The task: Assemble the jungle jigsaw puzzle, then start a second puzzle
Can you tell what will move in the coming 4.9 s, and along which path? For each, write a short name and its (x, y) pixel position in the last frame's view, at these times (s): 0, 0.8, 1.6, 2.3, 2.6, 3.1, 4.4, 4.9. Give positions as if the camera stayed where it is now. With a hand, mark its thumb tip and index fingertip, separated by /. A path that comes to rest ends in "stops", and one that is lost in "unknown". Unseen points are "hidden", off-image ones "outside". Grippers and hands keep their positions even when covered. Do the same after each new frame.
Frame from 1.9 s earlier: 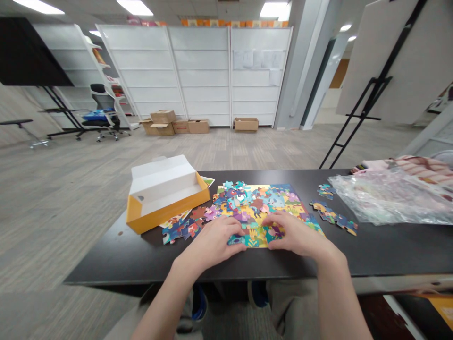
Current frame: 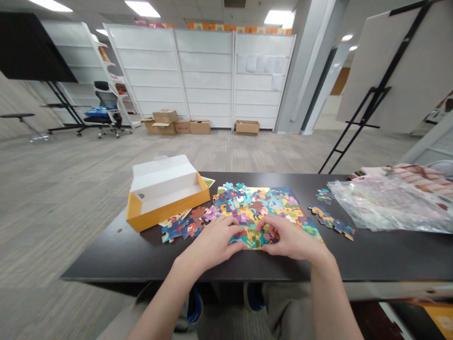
purple and teal puzzle piece: hidden hidden hidden hidden hidden (265, 215) (285, 222) (283, 235)
light blue and coral puzzle piece: hidden hidden hidden hidden hidden hidden (237, 201) (250, 212)
left hand: (247, 245)/(248, 234) (243, 247)/(246, 234) (215, 247)/(217, 232) (221, 241)/(221, 225) (240, 228)/(241, 222) (252, 214)/(254, 212) (242, 201)/(242, 196) (250, 211)/(253, 211)
right hand: (269, 248)/(260, 234) (259, 247)/(253, 242) (267, 242)/(264, 235) (278, 211)/(278, 212) (264, 211)/(267, 213) (261, 215)/(264, 213) (285, 226)/(283, 216) (284, 231)/(283, 228)

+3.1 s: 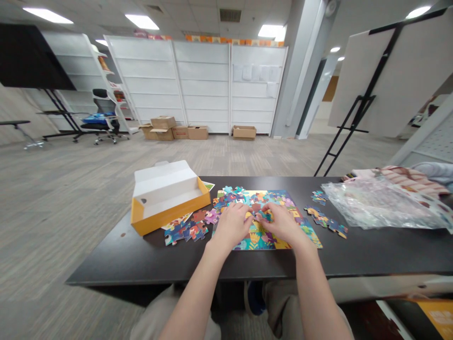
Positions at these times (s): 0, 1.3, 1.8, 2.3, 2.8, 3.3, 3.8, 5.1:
purple and teal puzzle piece: (263, 216) (282, 223) (280, 234) (280, 237) (272, 237) stops
light blue and coral puzzle piece: hidden (237, 203) (249, 214) (253, 218) (264, 215) (270, 211) (270, 207) (266, 209)
left hand: (251, 215)/(253, 214) (242, 204)/(241, 199) (249, 213)/(252, 213) (252, 218)/(253, 216) (260, 216)/(261, 213) (267, 219)/(266, 210) (269, 215)/(263, 210) (267, 208)/(259, 205)
right hand: (259, 217)/(262, 214) (282, 227)/(280, 217) (282, 231)/(280, 228) (280, 234)/(277, 227) (278, 213)/(279, 217) (276, 215)/(275, 216) (278, 211)/(278, 204) (270, 218)/(265, 214)

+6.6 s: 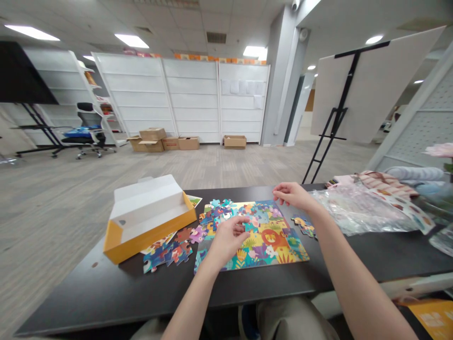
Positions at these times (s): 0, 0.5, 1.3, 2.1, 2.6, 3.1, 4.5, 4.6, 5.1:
light blue and coral puzzle piece: (251, 225) (264, 218) (265, 223) (266, 223) (267, 221) (267, 221) hidden hidden hidden
orange and navy puzzle piece: (299, 222) (299, 222) (299, 222) (299, 222) (299, 222) (299, 222) (295, 209) stops
left hand: (248, 234)/(250, 223) (262, 226)/(263, 216) (265, 230)/(260, 224) (263, 227)/(263, 226) (268, 230)/(267, 221) (267, 228)/(266, 217) (250, 219)/(253, 212) (238, 219)/(241, 210) (235, 221)/(234, 207)
right hand: (271, 196)/(273, 196) (274, 201)/(273, 204) (274, 207)/(273, 208) (274, 206)/(273, 208) (275, 205)/(274, 208) (276, 203)/(276, 206) (291, 204)/(290, 204) (292, 204)/(290, 205) (277, 197)/(279, 200)

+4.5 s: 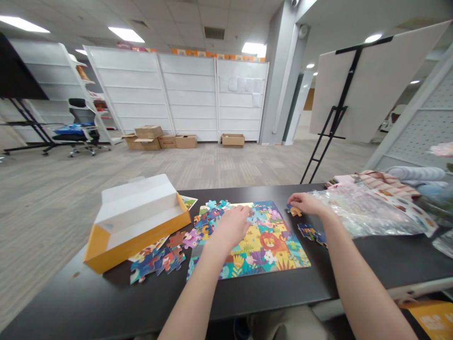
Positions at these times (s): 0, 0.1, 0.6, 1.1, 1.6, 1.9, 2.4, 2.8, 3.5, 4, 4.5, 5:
left hand: (248, 221)/(251, 214) (235, 222)/(238, 212) (232, 224)/(231, 209) (274, 270)/(266, 245) (275, 277)/(272, 260) (277, 274)/(278, 262) (280, 272)/(275, 264) (283, 275)/(284, 262) (281, 270)/(280, 267) (282, 270)/(282, 264) (285, 270)/(285, 263) (284, 267)/(284, 262)
right hand: (290, 205)/(289, 205) (292, 204)/(289, 206) (276, 198)/(278, 201) (282, 250)/(273, 238) (280, 260)/(279, 244) (279, 263)/(278, 242) (280, 240)/(288, 235) (301, 264)/(296, 258) (300, 266)/(296, 259) (301, 265)/(296, 259) (301, 265)/(297, 261) (302, 264)/(300, 265)

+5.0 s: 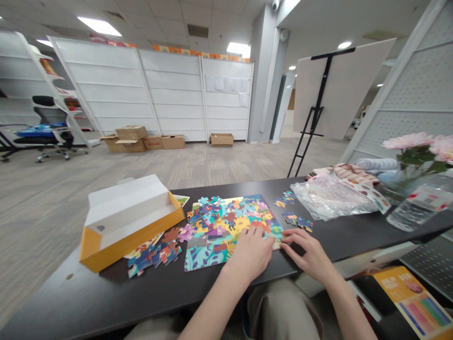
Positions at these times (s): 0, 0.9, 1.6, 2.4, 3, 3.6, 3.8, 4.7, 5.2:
pink-purple puzzle piece: (186, 232) (186, 232) (186, 232) (187, 231) (212, 227) (255, 198) (259, 201) (259, 213) (261, 217)
left hand: (270, 248)/(271, 244) (273, 251)/(274, 246) (272, 251)/(272, 245) (187, 235)/(187, 226) (215, 216)/(211, 217) (256, 223)/(258, 217) (259, 228)/(256, 225) (247, 232)/(243, 227) (246, 230)/(242, 226)
right hand: (285, 245)/(284, 246) (283, 246)/(281, 240) (282, 245)/(281, 241) (286, 243)/(284, 242) (268, 226)/(265, 224) (256, 197)/(255, 195) (260, 201)/(256, 197) (258, 212)/(258, 211) (264, 223)/(258, 211)

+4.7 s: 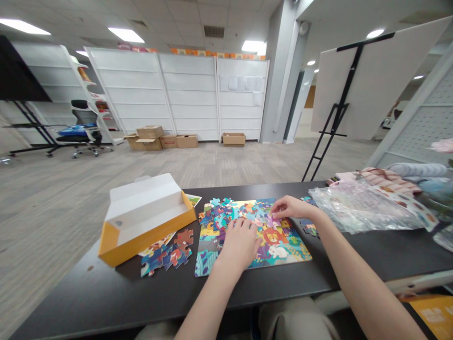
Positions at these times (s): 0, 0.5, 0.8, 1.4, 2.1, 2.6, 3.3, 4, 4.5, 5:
left hand: (261, 239)/(256, 234) (259, 238)/(255, 232) (256, 235)/(254, 233) (254, 234)/(253, 233) (255, 234)/(253, 232) (255, 234)/(252, 233) (255, 233)/(252, 233) (255, 233)/(252, 232) (255, 233)/(253, 231) (216, 215)/(216, 208)
right hand: (272, 218)/(272, 217) (280, 231)/(273, 216) (279, 232)/(275, 223) (280, 231)/(276, 221) (277, 221)/(274, 214) (283, 205)/(281, 205) (274, 228)/(269, 216) (280, 228)/(275, 220) (278, 228)/(275, 220) (276, 230)/(273, 221)

